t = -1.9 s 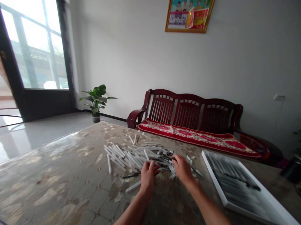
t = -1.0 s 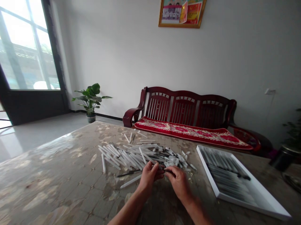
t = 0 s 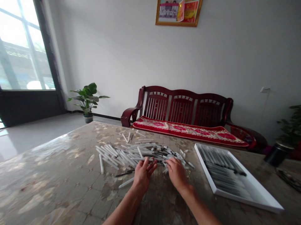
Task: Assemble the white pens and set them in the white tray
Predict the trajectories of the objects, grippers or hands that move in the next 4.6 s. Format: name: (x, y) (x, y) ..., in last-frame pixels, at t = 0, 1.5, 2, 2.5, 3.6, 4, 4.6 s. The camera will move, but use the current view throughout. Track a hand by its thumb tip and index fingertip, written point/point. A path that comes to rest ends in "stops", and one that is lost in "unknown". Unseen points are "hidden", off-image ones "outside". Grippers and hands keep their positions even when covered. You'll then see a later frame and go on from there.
white pen: (151, 162) (157, 163) (157, 164) stops
left hand: (148, 158)/(147, 159) (157, 160)/(154, 162) (159, 162)/(156, 164) (160, 164)/(158, 166) stops
right hand: (168, 165)/(163, 163) (163, 166)/(162, 162) (166, 168)/(160, 163) (164, 167)/(161, 161) (165, 163)/(162, 161) (164, 165)/(163, 172) (166, 162)/(164, 173)

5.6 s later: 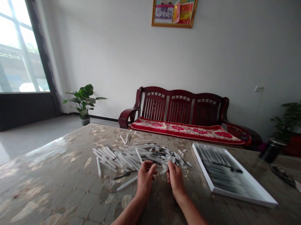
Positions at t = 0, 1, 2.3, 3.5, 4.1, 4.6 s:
white pen: (156, 165) (151, 165) (154, 165) (160, 168) (212, 164) (220, 167)
left hand: (157, 164)/(154, 166) (149, 158)/(148, 164) (153, 161)/(150, 164) (159, 165)/(157, 165) (164, 171)/(162, 170) (163, 171)/(161, 172)
right hand: (169, 159)/(168, 172) (166, 171)/(161, 169) (165, 167)/(161, 165) (162, 172)/(159, 175) (214, 166)/(209, 164) (231, 170)/(226, 171)

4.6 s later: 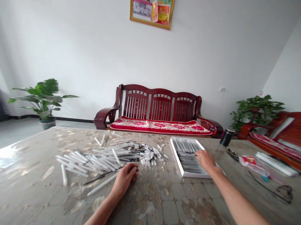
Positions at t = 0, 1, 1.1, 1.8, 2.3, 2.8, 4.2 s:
left hand: (139, 167)/(138, 168) (139, 173)/(142, 173) (137, 168)/(139, 169) (121, 159)/(124, 163) (117, 159)/(120, 162) (115, 159)/(118, 162) (134, 158)/(134, 163)
right hand: (198, 157)/(195, 158) (122, 158)/(123, 159) (127, 155)/(128, 155) (138, 156)/(136, 149) (136, 161)/(132, 157) (145, 157)/(141, 157) (161, 166)/(160, 166)

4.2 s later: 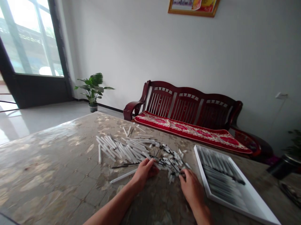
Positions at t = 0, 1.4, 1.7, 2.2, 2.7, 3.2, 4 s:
white pen: (153, 161) (157, 166) (156, 162) (147, 157) (148, 156) stops
left hand: (156, 157)/(155, 162) (154, 156)/(152, 159) (153, 155)/(151, 158) (146, 151)/(145, 155) (147, 152)/(145, 154) stops
right hand: (181, 174)/(180, 174) (171, 169)/(167, 168) (161, 164)/(161, 163) (167, 159)/(167, 160) (174, 159)/(170, 156) (171, 159)/(166, 156) (165, 159)/(163, 159)

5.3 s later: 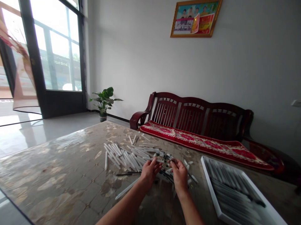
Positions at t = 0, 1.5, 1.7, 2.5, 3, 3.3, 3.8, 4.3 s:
left hand: (157, 157)/(155, 159) (160, 158)/(157, 161) (159, 158)/(158, 161) (160, 159)/(158, 164) (160, 159)/(158, 164) (161, 160)/(159, 165) (161, 160)/(159, 165) (162, 162)/(160, 163)
right hand: (171, 161)/(171, 159) (168, 163)/(168, 162) (168, 163)/(167, 162) (169, 162)/(167, 166) (168, 163)/(167, 170) (169, 163)/(167, 169) (169, 164)/(167, 169) (172, 162)/(170, 173)

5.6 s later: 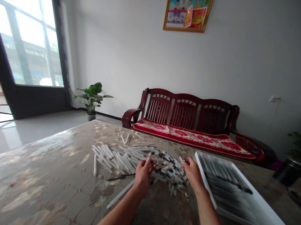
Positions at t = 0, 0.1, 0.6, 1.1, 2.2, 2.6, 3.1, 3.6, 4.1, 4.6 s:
white pen: (153, 159) (153, 159) (156, 160) (156, 161) (213, 176) (221, 181) hidden hidden hidden hidden
white tray: (230, 186) (230, 186) (230, 186) (230, 186) (230, 186) (230, 186) (232, 187) (231, 187) (216, 177) hidden
small translucent pen cap: (181, 159) (176, 159) (167, 159) (166, 161) hidden hidden hidden hidden hidden hidden
left hand: (151, 156)/(150, 159) (151, 157)/(150, 159) (151, 158)/(150, 160) (153, 158)/(151, 160) (157, 162)/(153, 159) (154, 162)/(151, 159) (153, 162)/(150, 160) stops
right hand: (182, 161)/(181, 161) (177, 157)/(177, 156) (167, 157)/(168, 157) (163, 160)/(165, 159) (222, 179)/(214, 175) (240, 192)/(232, 187) (245, 184)/(253, 190) (250, 190)/(255, 198) (232, 178)/(236, 186) unknown

